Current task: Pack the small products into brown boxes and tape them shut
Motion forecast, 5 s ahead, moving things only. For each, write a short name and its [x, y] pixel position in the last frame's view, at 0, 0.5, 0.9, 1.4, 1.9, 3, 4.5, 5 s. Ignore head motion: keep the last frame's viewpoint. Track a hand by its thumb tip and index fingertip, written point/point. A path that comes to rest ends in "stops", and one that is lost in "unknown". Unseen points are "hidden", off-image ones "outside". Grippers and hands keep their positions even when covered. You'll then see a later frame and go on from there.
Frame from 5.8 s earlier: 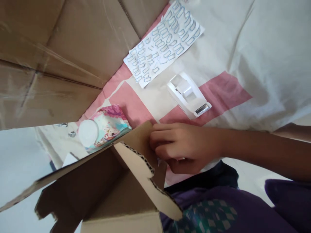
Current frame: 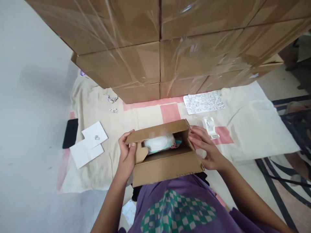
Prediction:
small brown cardboard box: [163, 151] [162, 142] [162, 140] [162, 140] [161, 139] stops
left hand: [134, 143]/[129, 134] [116, 134]/[135, 131] [160, 159]/[160, 138] [159, 154]/[161, 137] stops
right hand: [193, 153]/[189, 139] [187, 150]/[187, 134] [184, 140]/[189, 124] [218, 131]/[214, 134] [215, 135]/[215, 137] [213, 129]/[219, 141] [212, 134]/[225, 143] [216, 136]/[224, 147]

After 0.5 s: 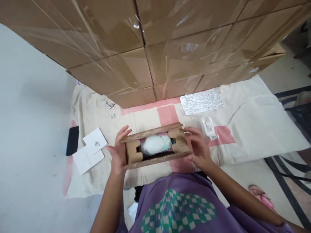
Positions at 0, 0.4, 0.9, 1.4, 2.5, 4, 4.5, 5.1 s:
left hand: [110, 142]/[131, 136] [156, 164]/[155, 142] [156, 157]/[157, 141] [155, 157]/[158, 141] [155, 156]/[158, 140] stops
right hand: [182, 153]/[182, 136] [180, 142]/[183, 126] [217, 130]/[213, 134] [214, 134]/[214, 137] [212, 129]/[218, 141] [211, 133]/[225, 143] [214, 135]/[224, 147] [212, 137]/[221, 149]

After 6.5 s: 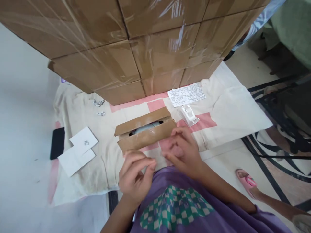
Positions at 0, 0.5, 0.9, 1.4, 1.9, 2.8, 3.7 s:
strip of clear tape: [159, 159] [146, 132] [145, 131] [142, 131] stops
left hand: [151, 160]/[154, 161] [130, 139]/[129, 142] [134, 137]/[130, 123] [135, 135]/[130, 121] [133, 130]/[128, 121] [127, 127]/[126, 122] [127, 127]/[125, 123]
right hand: [164, 150]/[171, 148] [155, 134]/[149, 125] [155, 133]/[150, 125] [154, 134]/[150, 126] [156, 134]/[152, 129] [200, 98]/[196, 99] [204, 94]/[200, 94]

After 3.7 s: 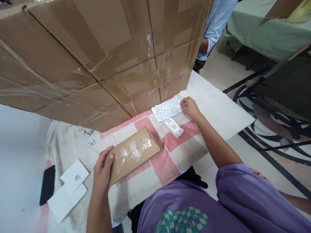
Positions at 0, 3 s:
left hand: [113, 154]/[112, 148] [95, 143]/[97, 141]

